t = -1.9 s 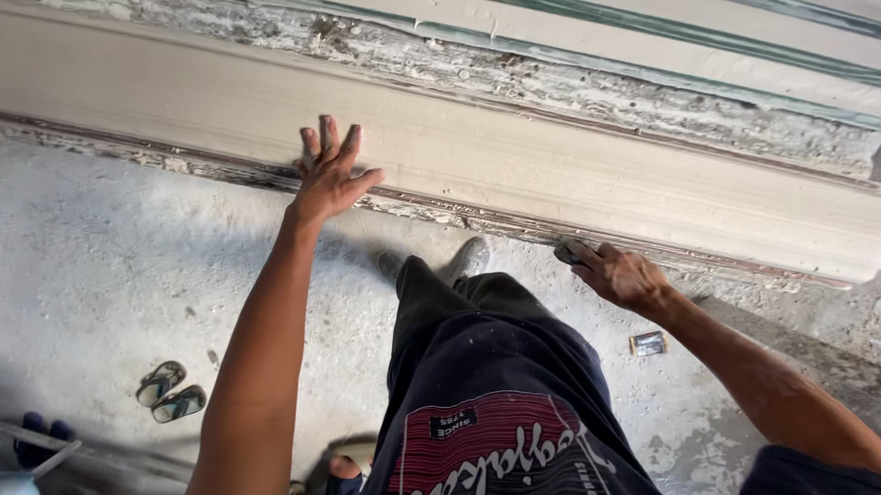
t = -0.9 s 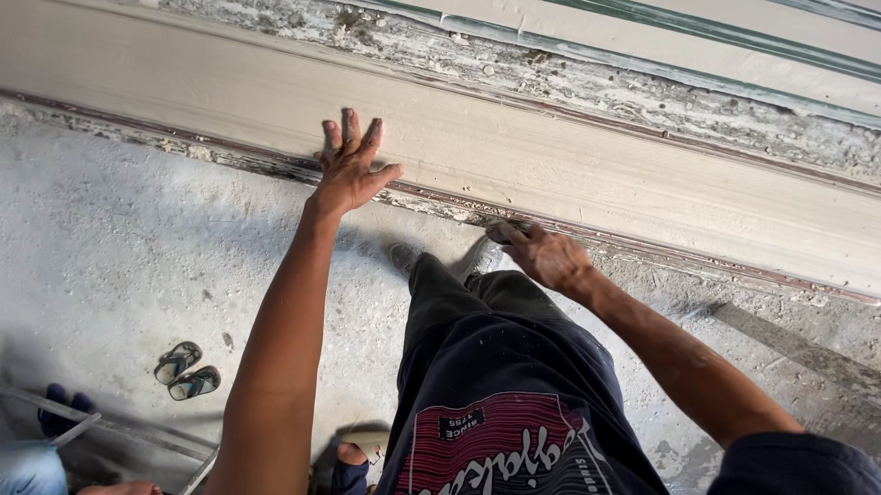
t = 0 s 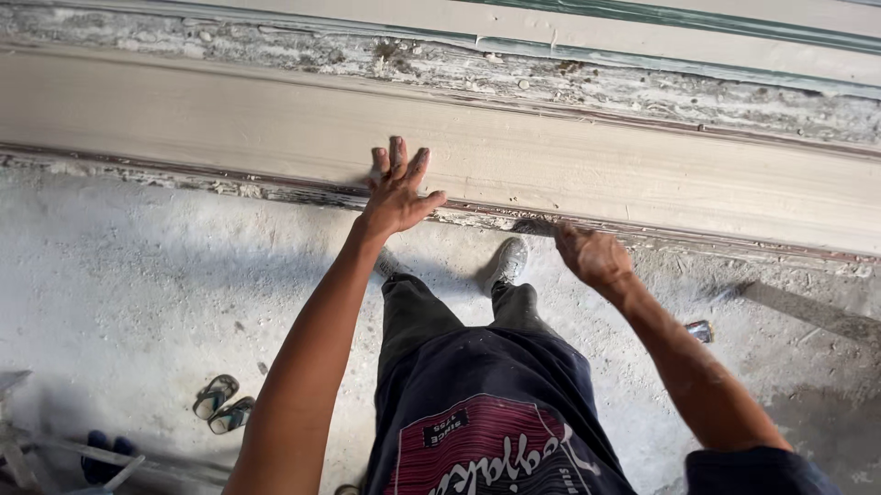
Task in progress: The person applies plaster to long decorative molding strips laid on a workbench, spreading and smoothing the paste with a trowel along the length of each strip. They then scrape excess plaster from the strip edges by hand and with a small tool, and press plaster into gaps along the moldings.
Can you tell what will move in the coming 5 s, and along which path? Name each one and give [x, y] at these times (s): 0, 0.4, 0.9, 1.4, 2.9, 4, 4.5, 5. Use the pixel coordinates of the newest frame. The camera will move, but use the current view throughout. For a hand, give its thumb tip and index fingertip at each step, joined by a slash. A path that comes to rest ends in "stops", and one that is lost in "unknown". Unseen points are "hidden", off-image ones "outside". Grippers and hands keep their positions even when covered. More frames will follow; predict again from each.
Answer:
small metal scraper: [540, 227] [537, 223] [500, 220] [451, 213] [543, 229] [498, 233] [297, 206] [382, 206]
left hand: [447, 195]/[425, 149] [437, 196]/[419, 154] [431, 194]/[412, 153] [397, 181]/[382, 143] [322, 183]/[308, 142] [316, 186]/[304, 145] [294, 167]/[306, 141] [227, 166]/[195, 118]
right hand: [555, 230]/[560, 225] [546, 236]/[543, 220] [504, 223]/[516, 243] [469, 218]/[479, 238] [557, 246]/[563, 235] [493, 247]/[472, 226] [311, 224]/[306, 201] [393, 220]/[391, 201]

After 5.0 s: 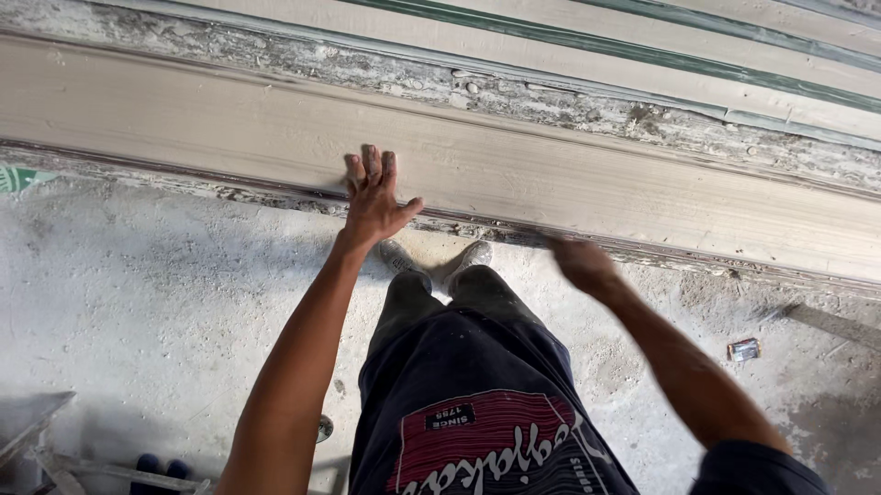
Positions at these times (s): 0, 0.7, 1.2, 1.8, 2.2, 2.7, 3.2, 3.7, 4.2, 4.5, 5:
small metal scraper: [542, 239] [502, 236] [492, 234] [471, 228] [466, 228] [467, 229] [468, 230] [469, 231] [457, 230] [403, 222] [345, 210]
left hand: [422, 201]/[386, 152] [401, 203]/[373, 151] [401, 199]/[374, 149] [401, 197]/[376, 148] [404, 192]/[380, 146] [342, 176]/[339, 143] [289, 186]/[256, 129] [282, 184]/[252, 130] [277, 180]/[250, 130] stops
right hand: [558, 254]/[549, 235] [515, 250]/[514, 236] [493, 241]/[496, 239] [470, 237]/[475, 245] [467, 239]/[472, 232] [337, 226]/[341, 214] [387, 232]/[397, 219] [466, 240]/[465, 214] [464, 242]/[473, 233] [425, 236]/[418, 215] [355, 223]/[360, 203]

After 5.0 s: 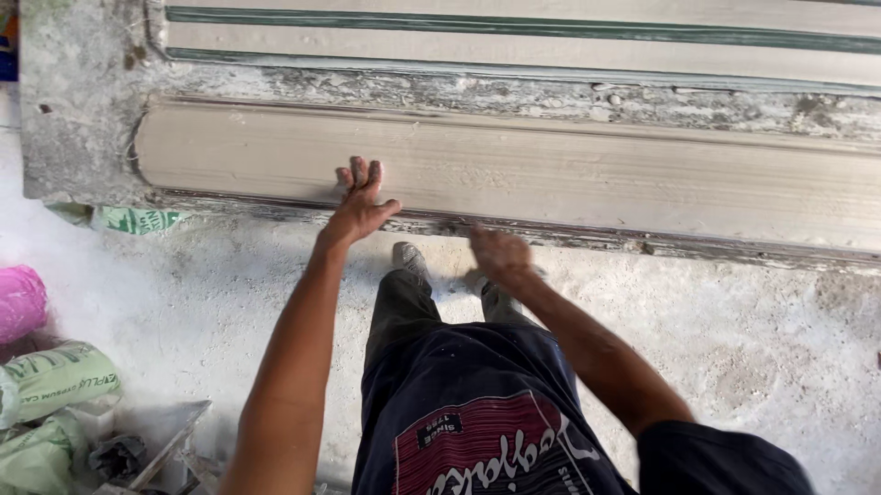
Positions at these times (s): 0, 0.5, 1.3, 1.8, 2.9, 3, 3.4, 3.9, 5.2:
small metal scraper: [464, 228] [475, 235] [433, 235] [343, 223] [362, 223] [368, 224] [208, 207] [391, 291] [275, 301]
left hand: [406, 203]/[376, 156] [387, 212]/[384, 172] [313, 204]/[286, 155] [292, 192]/[286, 156] [227, 176]/[244, 180] [227, 178]/[236, 181] [218, 173]/[225, 176] [223, 194]/[237, 167] [222, 205]/[239, 170]
right hand: [475, 241]/[477, 220] [482, 246]/[487, 225] [430, 242]/[431, 230] [347, 226]/[357, 222] [367, 231]/[385, 244] [364, 228]/[385, 230] [222, 219]/[230, 211] [385, 262]/[395, 255] [291, 266]/[273, 270]

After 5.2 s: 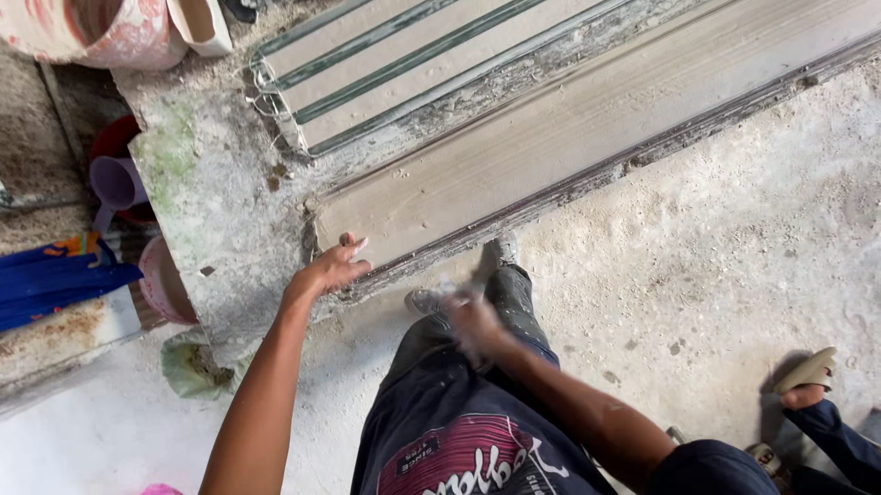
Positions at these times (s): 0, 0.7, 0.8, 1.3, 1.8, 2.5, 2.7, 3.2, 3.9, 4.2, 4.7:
small metal scraper: [465, 327] [570, 256] [564, 239] [483, 96] [321, 173] [310, 190] [368, 158] [515, 77] outside outside outside
left hand: [378, 265]/[367, 231] [387, 253]/[368, 222] [391, 245]/[366, 220] [411, 212]/[339, 207] [409, 215]/[337, 211] [414, 221]/[345, 218] [406, 222]/[339, 217] [533, 145]/[481, 151] [783, 24]/[721, 25] outside outside
right hand: [464, 285]/[443, 304] [562, 251]/[562, 240] [558, 238]/[558, 221] [490, 97]/[492, 92] [324, 175]/[329, 173] [327, 186]/[317, 186] [392, 154]/[384, 148] [549, 76]/[537, 69] outside outside outside

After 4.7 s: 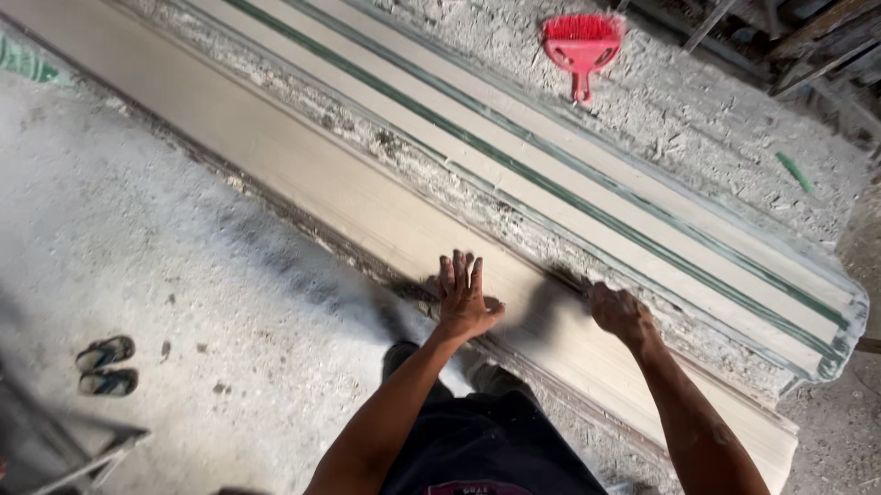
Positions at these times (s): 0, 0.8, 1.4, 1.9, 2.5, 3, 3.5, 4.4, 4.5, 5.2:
small metal scraper: [577, 282] [734, 389] [656, 353] [676, 354] [591, 322] [575, 329] [563, 322] [650, 377] [645, 377] [670, 369]
left hand: [498, 306]/[472, 256] [494, 314]/[463, 259] [525, 335]/[491, 281] [518, 340]/[491, 288] [556, 328]/[577, 310] [543, 325]/[564, 317] [536, 315]/[560, 313] [632, 362]/[652, 369] [630, 364]/[653, 370] [640, 354]/[652, 346]
right hand: [595, 286]/[599, 287] [732, 387]/[728, 388] [684, 376]/[681, 379] [690, 364]/[682, 367] [680, 468]/[662, 443] outside outside outside outside outside/[627, 494]

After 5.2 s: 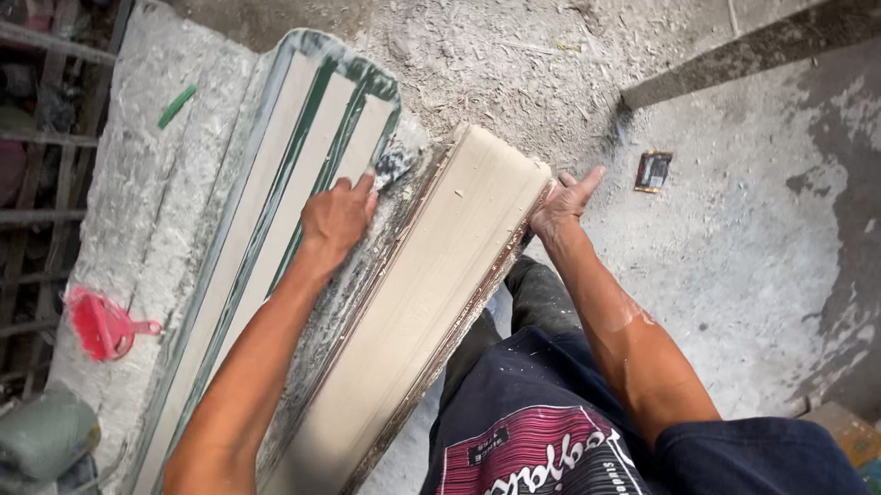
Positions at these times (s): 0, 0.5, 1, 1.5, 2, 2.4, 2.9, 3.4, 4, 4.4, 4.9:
small metal scraper: [388, 169] [400, 146] [409, 176] [441, 206] [380, 160] [411, 113] [327, 274] [320, 260] [232, 404] [194, 475] outside
left hand: [371, 211]/[364, 193] [390, 187]/[379, 165] [394, 210]/[389, 190] [444, 257]/[429, 242] [370, 360]/[346, 348] [365, 354]/[346, 348] [359, 324]/[341, 319] [338, 359]/[319, 358] [276, 480]/[263, 479] outside outside
right hand: [606, 171]/[558, 175] [611, 168]/[563, 171] [613, 166]/[565, 172] [439, 225]/[434, 234] [355, 155]/[382, 136] [431, 108]/[433, 102] [349, 260]/[344, 252] [338, 259]/[332, 240] [240, 408]/[252, 385] [205, 478]/[210, 456] outside

